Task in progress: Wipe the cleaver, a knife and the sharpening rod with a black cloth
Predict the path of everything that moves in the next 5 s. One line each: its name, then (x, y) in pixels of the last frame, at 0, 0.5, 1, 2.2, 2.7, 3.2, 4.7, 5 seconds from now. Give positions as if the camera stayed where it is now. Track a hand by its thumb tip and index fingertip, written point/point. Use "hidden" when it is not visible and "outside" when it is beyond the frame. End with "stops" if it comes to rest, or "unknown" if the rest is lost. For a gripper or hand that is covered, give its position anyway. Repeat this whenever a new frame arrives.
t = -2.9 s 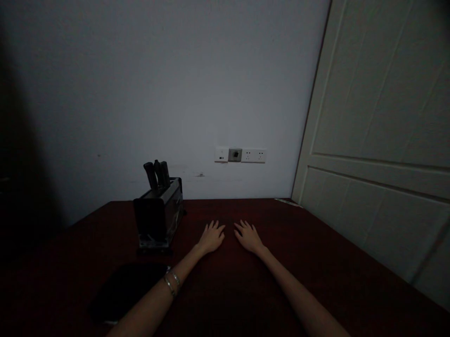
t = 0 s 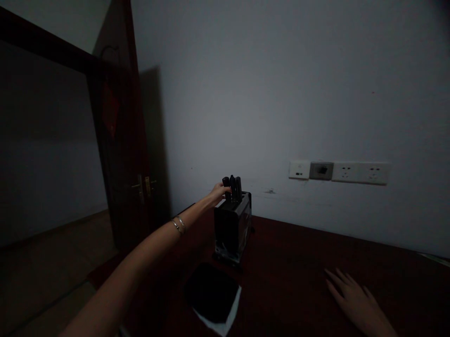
steel cleaver with black handle: (228, 192) (228, 192) (228, 193) (222, 178) (221, 163) (220, 147) (243, 135) (265, 174)
left hand: (232, 184)/(233, 185) (234, 182)/(235, 182) (235, 183)/(236, 183) (227, 152)/(228, 154) unknown
right hand: (331, 287)/(325, 273) (329, 286)/(326, 272) (328, 286)/(326, 272) (327, 284)/(324, 270) (327, 284)/(324, 270) (326, 283)/(324, 270) (352, 263)/(342, 266) (350, 264)/(343, 268)

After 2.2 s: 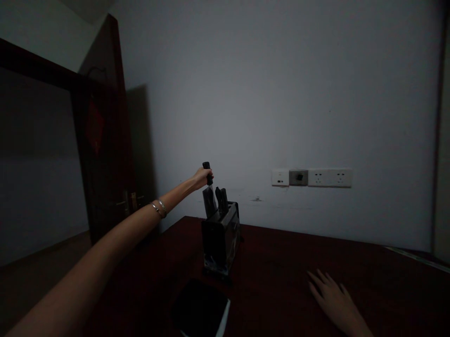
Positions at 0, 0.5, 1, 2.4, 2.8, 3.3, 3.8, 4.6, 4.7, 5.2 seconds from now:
steel cleaver with black handle: (209, 190) (207, 176) (205, 162) (223, 152) (243, 188) (263, 233) (280, 240) (296, 260) (292, 259) (290, 257)
right hand: (311, 287)/(309, 274) (311, 287)/(309, 274) (311, 287)/(309, 273) (328, 264)/(322, 267) (324, 265)/(319, 269) (318, 277)/(314, 284) unknown

